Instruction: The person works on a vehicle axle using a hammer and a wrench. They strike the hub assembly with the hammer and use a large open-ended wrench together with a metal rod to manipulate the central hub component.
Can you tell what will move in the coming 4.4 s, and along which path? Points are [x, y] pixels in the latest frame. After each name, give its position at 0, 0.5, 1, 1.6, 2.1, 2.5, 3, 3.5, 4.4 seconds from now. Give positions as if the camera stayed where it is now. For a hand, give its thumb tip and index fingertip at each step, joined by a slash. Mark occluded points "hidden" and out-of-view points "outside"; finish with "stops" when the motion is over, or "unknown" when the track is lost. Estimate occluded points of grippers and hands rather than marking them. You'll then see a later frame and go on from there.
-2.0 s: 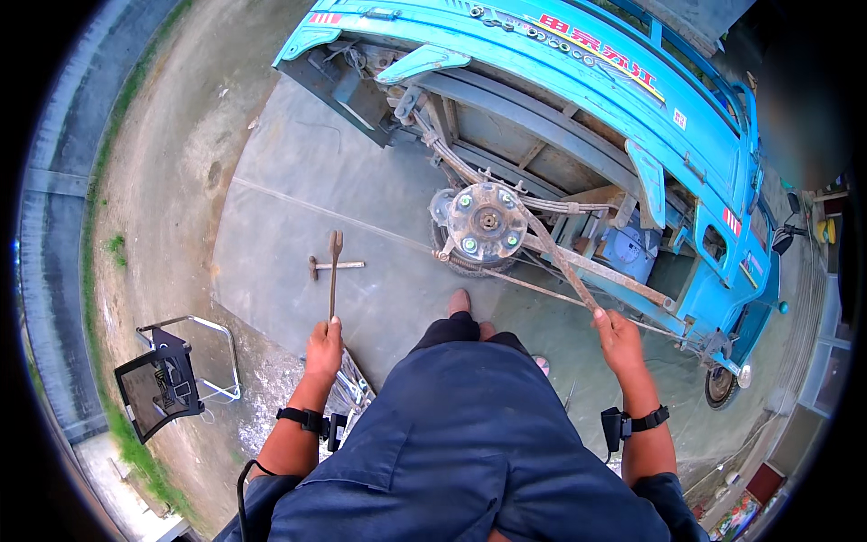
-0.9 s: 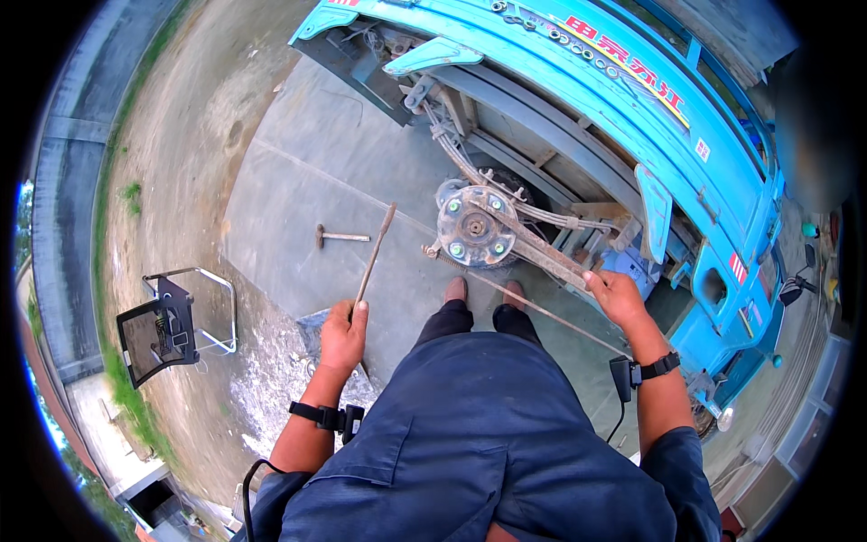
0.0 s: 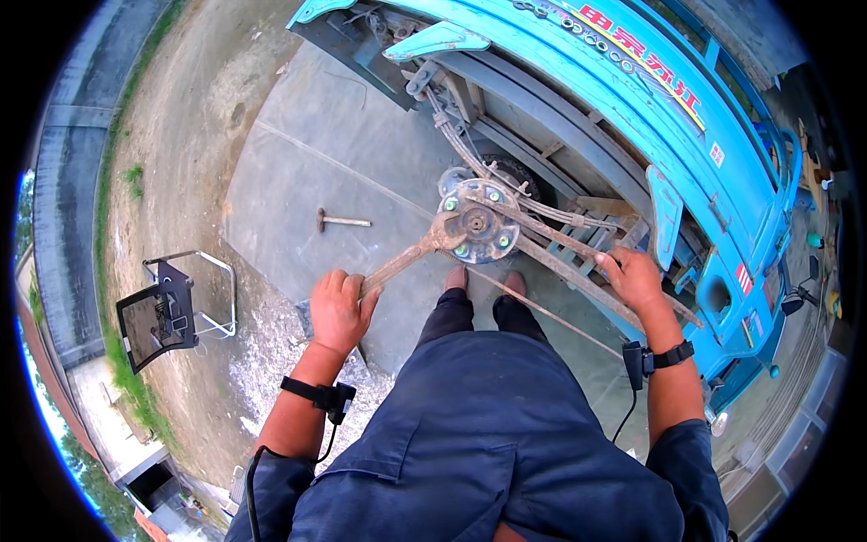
large open-ended wrench: [396, 266] [405, 274] [435, 283] [439, 286] [448, 292] [455, 295] [456, 290] [473, 292] [523, 278]
long rusty metal rod: [562, 240] [566, 241] [557, 238] [559, 253] [556, 257] [574, 249] [570, 235] [562, 224] [559, 229]
left hand: [376, 293]/[360, 286] [392, 298]/[376, 291] [431, 315]/[410, 317] [434, 319]/[414, 325] [448, 322]/[439, 333] [456, 320]/[460, 335] [461, 318]/[465, 336] [477, 317]/[483, 335] [551, 291]/[567, 305]
right hand: [598, 259]/[613, 269] [597, 260]/[612, 264] [580, 253]/[589, 254] [590, 276]/[598, 282] [584, 280]/[595, 286] [588, 263]/[599, 258] [586, 251]/[598, 238] [583, 240]/[602, 244] [580, 242]/[596, 245]

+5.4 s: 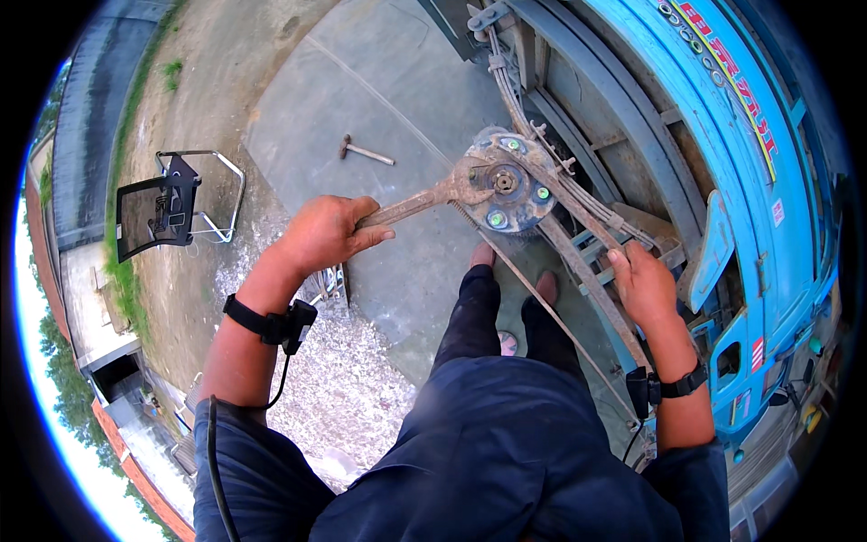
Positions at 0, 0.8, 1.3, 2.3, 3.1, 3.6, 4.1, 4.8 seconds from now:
large open-ended wrench: [400, 210] [410, 206] [422, 192] [532, 275] [408, 191] [429, 219] [533, 262] [407, 197]
long rusty metal rod: [589, 224] [589, 237] [594, 225] [589, 234] [582, 234] [584, 239] stops
left hand: [387, 237]/[368, 223] [391, 219]/[376, 202] [399, 208]/[383, 192] [560, 303]/[568, 321] [393, 209]/[372, 192] [423, 239]/[396, 238] [557, 286]/[571, 304] [392, 221]/[375, 205]
right hand: [613, 256]/[628, 264] [610, 269]/[624, 278] [616, 255]/[634, 265] [606, 260]/[622, 269] [606, 267]/[620, 276] [605, 269]/[619, 279] [599, 269]/[611, 279] [599, 274]/[611, 283]

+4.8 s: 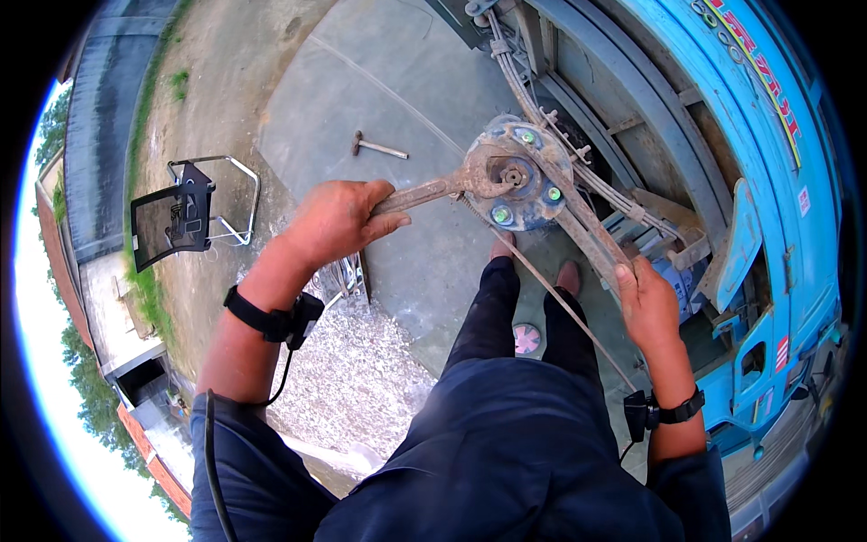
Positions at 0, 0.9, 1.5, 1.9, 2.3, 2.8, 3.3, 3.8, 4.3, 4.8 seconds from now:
large open-ended wrench: [413, 196] [424, 188] [544, 268] [466, 303] [389, 301] [367, 276] [399, 232] [427, 212] [447, 230] [436, 254]
long rusty metal rod: [599, 234] [601, 234] [603, 229] [598, 219] [524, 257] [422, 279] [426, 248] [431, 225] [450, 242] [449, 268]
wooden-handled hammer: [377, 148] [377, 148] [377, 148] [377, 148] [377, 148] [377, 148] [377, 148] [377, 148] [381, 158] [328, 188]
left hand: [398, 223]/[381, 206] [410, 210]/[390, 194] [566, 281]/[579, 299] [483, 323]/[497, 330] [397, 307]/[413, 314] [372, 271]/[385, 280] [407, 229]/[415, 240] [390, 179]/[391, 182] [389, 160]/[386, 157] [330, 198]/[329, 192]
right hand: [620, 270]/[633, 279] [622, 269]/[636, 281] [621, 262]/[634, 271] [624, 251]/[634, 264] [542, 297]/[558, 303] [424, 300]/[427, 268] [417, 248]/[423, 273] [421, 227]/[422, 240] [439, 244]/[441, 259] [427, 272]/[440, 286]

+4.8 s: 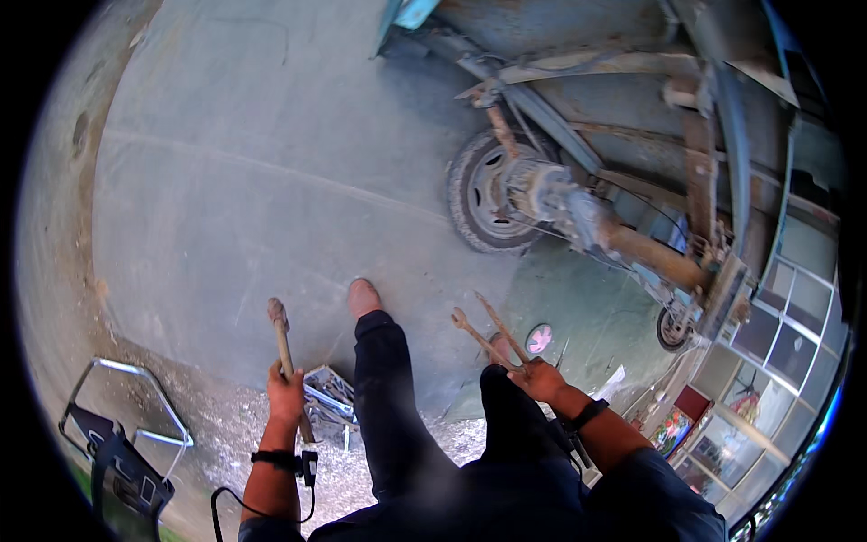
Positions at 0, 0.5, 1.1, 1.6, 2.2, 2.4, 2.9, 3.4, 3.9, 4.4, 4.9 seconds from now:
large open-ended wrench: [490, 348] [558, 383] [560, 415] [569, 406] [564, 407] [560, 409] [566, 404] stops
long rusty metal rod: [520, 354] [577, 379] [570, 420] [575, 414] [571, 415] [567, 417] [572, 413] stops
wooden-handled hammer: [286, 359] [563, 505] [728, 357] [796, 380] [725, 332] [704, 337] [769, 368] [706, 313] hidden [697, 311] hidden
left hand: [299, 370]/[284, 360] [546, 518]/[534, 505] [722, 401]/[703, 403] [780, 434]/[774, 417] [724, 394]/[710, 397] [712, 389]/[694, 395] [766, 427]/[759, 419] [721, 387]/[707, 387] unknown
right hand: [510, 375]/[519, 373] [567, 401]/[569, 399] [563, 426]/[556, 436] [570, 416]/[562, 428] [566, 419]/[558, 431] [562, 420]/[553, 432] [568, 417]/[560, 430] stops

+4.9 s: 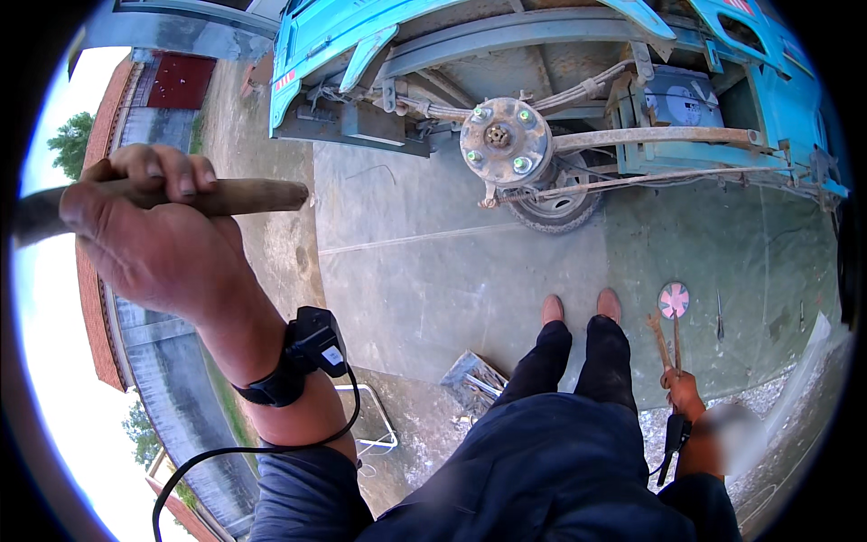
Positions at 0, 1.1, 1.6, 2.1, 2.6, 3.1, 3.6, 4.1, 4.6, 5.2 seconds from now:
large open-ended wrench: [664, 351] hidden [474, 331] [452, 325] [432, 278] [446, 206] [449, 198] [471, 215] [492, 218] [564, 187]
long rusty metal rod: [679, 364] hidden [495, 321] [503, 306] [566, 297] [651, 306] [683, 301] [644, 199] [613, 186] [603, 196]
wooden-handled hammer: [102, 206] [404, 333] [442, 236] stops
left hand: [97, 186]/[154, 163] [403, 330]/[401, 337] [471, 321]/[496, 325] [458, 322]/[460, 326] [428, 305]/[421, 302] [438, 230]/[420, 227] [441, 227]/[423, 224] [472, 241]/[454, 246] [500, 253]/[485, 260] [604, 200]/[620, 210]
right hand: [668, 368]/[665, 386] [615, 362]/[624, 374] [496, 359]/[514, 357] [507, 346]/[523, 341] [572, 329]/[583, 328] [649, 333]/[658, 330] [711, 339]/[708, 313] [700, 248]/[688, 221] [657, 221]/[643, 199] [641, 226]/[624, 215]

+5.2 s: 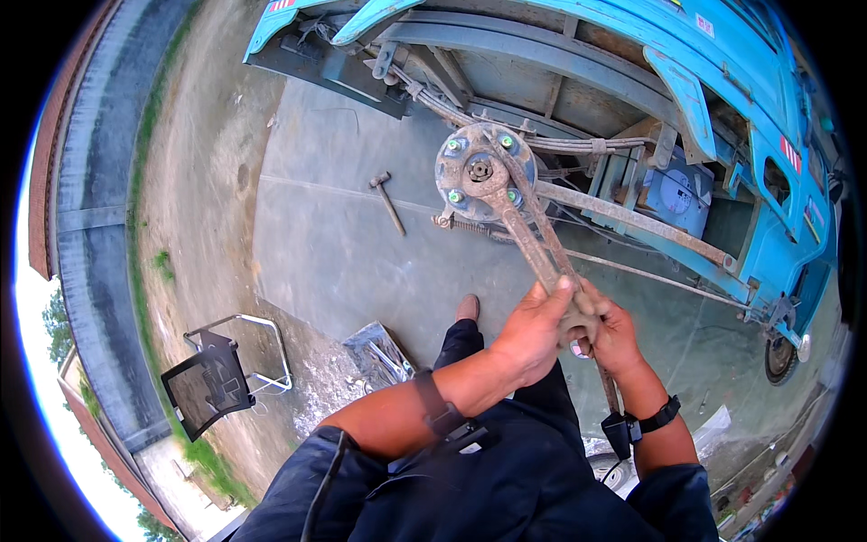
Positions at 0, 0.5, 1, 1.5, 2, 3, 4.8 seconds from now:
large open-ended wrench: [530, 248] [474, 257] [394, 210] [410, 218] [545, 238] [381, 228] [473, 264]
left hand: [563, 280]/[573, 294] [487, 306]/[492, 305] [368, 226]/[350, 247] [389, 239]/[381, 256] [584, 273]/[602, 277] [372, 257]/[355, 257] [491, 295]/[496, 304]
right hand: [585, 305]/[573, 285] [579, 308]/[573, 281] [578, 308]/[572, 283] [578, 311]/[573, 284] [569, 319]/[563, 304] [572, 314]/[567, 289] [576, 311]/[583, 282]

